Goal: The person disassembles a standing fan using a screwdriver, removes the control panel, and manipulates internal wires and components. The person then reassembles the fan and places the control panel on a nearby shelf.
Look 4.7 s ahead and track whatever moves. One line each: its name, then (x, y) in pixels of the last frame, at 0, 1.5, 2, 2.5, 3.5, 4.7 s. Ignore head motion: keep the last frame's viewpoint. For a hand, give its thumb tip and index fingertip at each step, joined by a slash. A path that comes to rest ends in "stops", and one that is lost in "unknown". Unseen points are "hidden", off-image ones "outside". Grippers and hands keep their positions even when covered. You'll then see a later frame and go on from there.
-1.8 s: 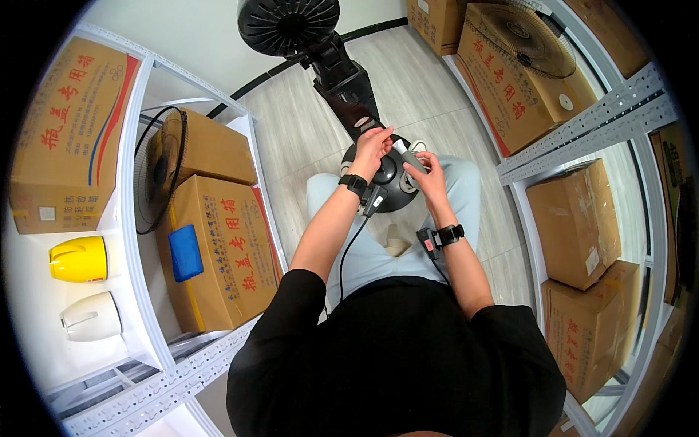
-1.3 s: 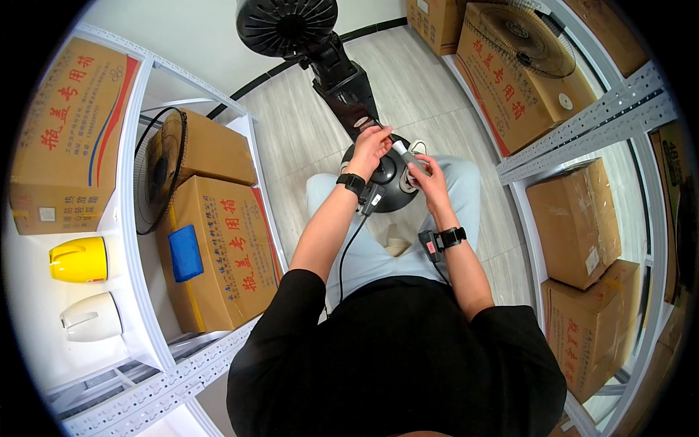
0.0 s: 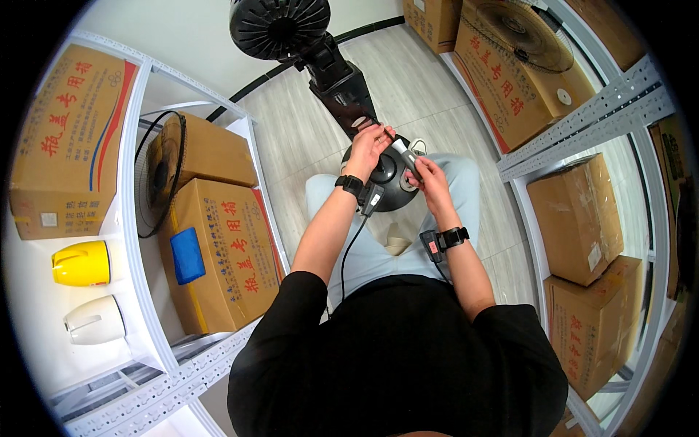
gray and white screwdriver: (404, 152) (413, 164) (392, 167) (387, 152) (374, 150) (374, 151)
left hand: (381, 124)/(383, 124) (373, 124)/(381, 126) (342, 133)/(347, 133) (333, 132)/(337, 124) (336, 122)/(332, 101) (358, 120)/(359, 126)
right hand: (416, 162)/(413, 158) (420, 175)/(422, 169) (401, 180)/(407, 166) (397, 167)/(404, 154) (380, 165)/(385, 157) (381, 163)/(388, 151)

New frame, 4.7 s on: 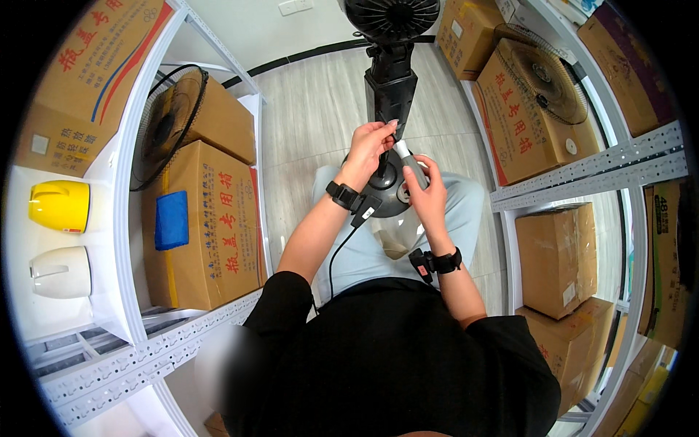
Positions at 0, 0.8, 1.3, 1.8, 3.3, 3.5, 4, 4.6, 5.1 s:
gray and white screwdriver: (404, 154) (406, 154) (404, 155) (402, 157) (414, 168) (414, 168) (405, 157) stops
left hand: (394, 121)/(392, 127) (388, 120)/(390, 122) (385, 120)/(386, 120) (383, 119)/(383, 117) (376, 119)/(383, 117) (376, 116)/(384, 117) (381, 118)/(385, 118) stops
right hand: (410, 166)/(416, 157) (421, 166)/(406, 167) (415, 170)/(407, 163) (411, 173)/(404, 166) (415, 188)/(424, 173) (417, 189)/(424, 175) (407, 174)/(411, 164) (401, 174)/(416, 155) (410, 168)/(403, 164)

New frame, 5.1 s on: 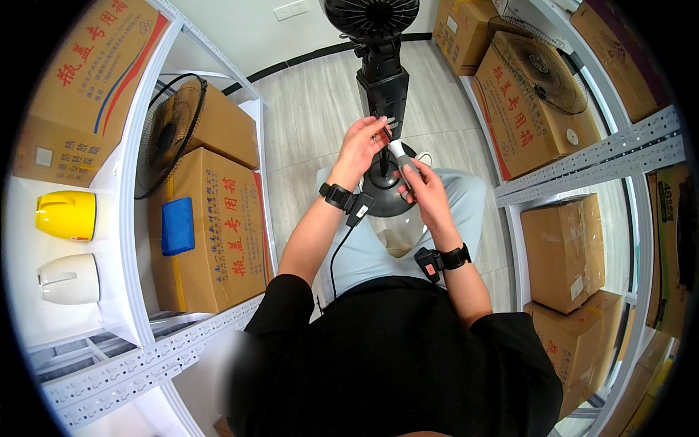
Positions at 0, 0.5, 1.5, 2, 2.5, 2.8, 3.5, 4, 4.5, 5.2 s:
gray and white screwdriver: (399, 153) (400, 154) (427, 161) (428, 141) stops
handful of small metal screws: hidden (374, 137) (368, 134) (359, 135) hidden hidden hidden hidden hidden hidden
left hand: (380, 120)/(379, 118) (379, 120)/(380, 118) (367, 120)/(374, 120) (361, 125)/(363, 118) (354, 110)/(357, 105) (356, 102)/(356, 92) (382, 84)/(358, 73) stops
right hand: (407, 166)/(400, 162) (406, 168)/(401, 161) (428, 181)/(436, 165) (429, 158)/(436, 145) (437, 151)/(429, 148) (429, 158)/(439, 138) (431, 155)/(440, 137) (438, 146)/(428, 145) (435, 145)/(430, 141) (439, 148)/(438, 141)

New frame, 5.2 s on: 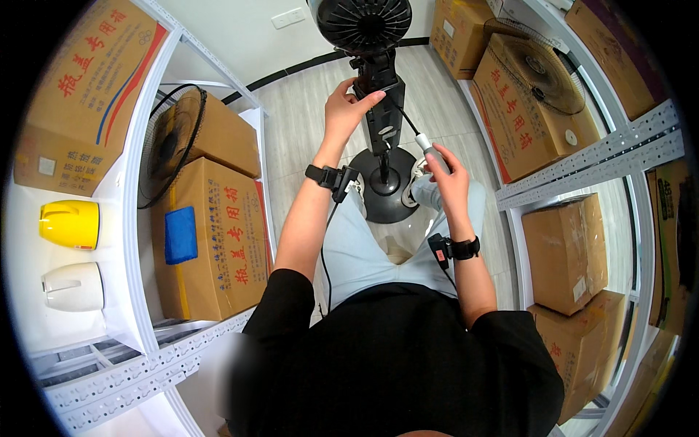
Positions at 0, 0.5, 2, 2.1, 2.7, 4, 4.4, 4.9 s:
left hand: (381, 95)/(359, 84) (381, 96)/(358, 84) (382, 94)/(359, 83) (382, 94)/(359, 83) (381, 96)/(359, 83) (381, 96)/(359, 84) (376, 123)/(354, 108) (377, 128)/(352, 111)
right hand: (436, 154)/(436, 147) (435, 158)/(433, 152) (443, 156)/(435, 153) (443, 156)/(437, 151) (438, 153)/(430, 151) (428, 152)/(422, 151) (429, 165)/(435, 156) (428, 159)/(431, 150)

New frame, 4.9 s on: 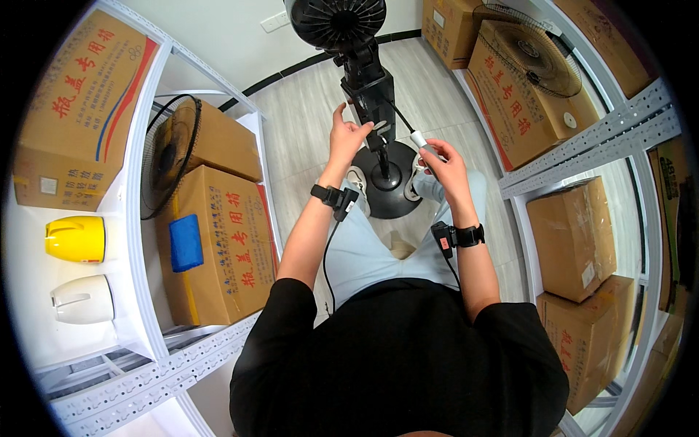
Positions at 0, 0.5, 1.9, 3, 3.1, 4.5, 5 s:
gray and white screwdriver: (422, 143) (420, 140) (418, 141) (431, 154) (431, 155) (398, 118) (402, 113)
left hand: (369, 124)/(343, 109) (399, 118)/(404, 128) (397, 112)/(398, 115) (388, 110)/(395, 111) (389, 110)/(396, 111) (351, 83)/(344, 67) (371, 82)/(347, 65)
right hand: (422, 151)/(425, 142) (422, 150)/(424, 137) (433, 157)/(428, 147) (439, 167)/(437, 157) (440, 169)/(438, 159) (409, 141)/(415, 127) (411, 138)/(413, 118)

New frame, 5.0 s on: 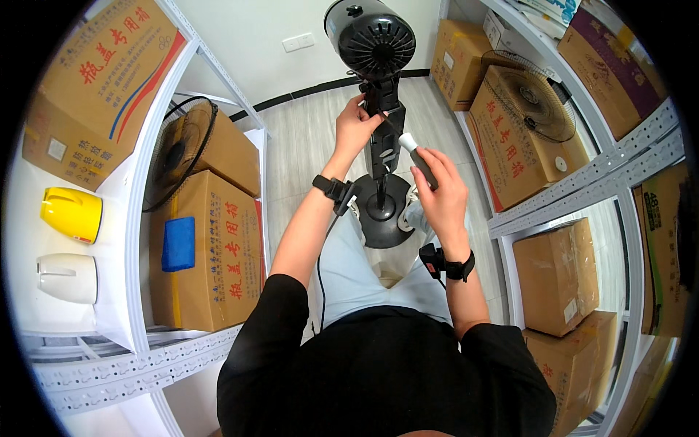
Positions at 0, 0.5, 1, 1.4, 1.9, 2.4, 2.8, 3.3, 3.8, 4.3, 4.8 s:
gray and white screwdriver: (412, 146) (423, 138) (427, 137) (425, 135) (431, 140) (434, 138) (430, 137) (431, 136) (432, 138) stops
left hand: (384, 115)/(364, 97) (391, 109)/(370, 92) (385, 109)/(363, 95) (387, 110)/(368, 94) (397, 112)/(377, 94) (397, 112)/(377, 95) (394, 112)/(373, 95) (392, 113)/(371, 95) (377, 108)/(374, 95) (360, 95)/(373, 95) (355, 91)/(374, 96)
right hand: (416, 170)/(421, 152) (432, 152)/(437, 139) (451, 144)/(442, 143) (433, 154)/(441, 144) (445, 155)/(454, 150) (449, 151)/(459, 144) (444, 154)/(455, 147) (443, 153)/(457, 144) (443, 153)/(461, 143) (439, 160)/(454, 149) (435, 161)/(456, 147)

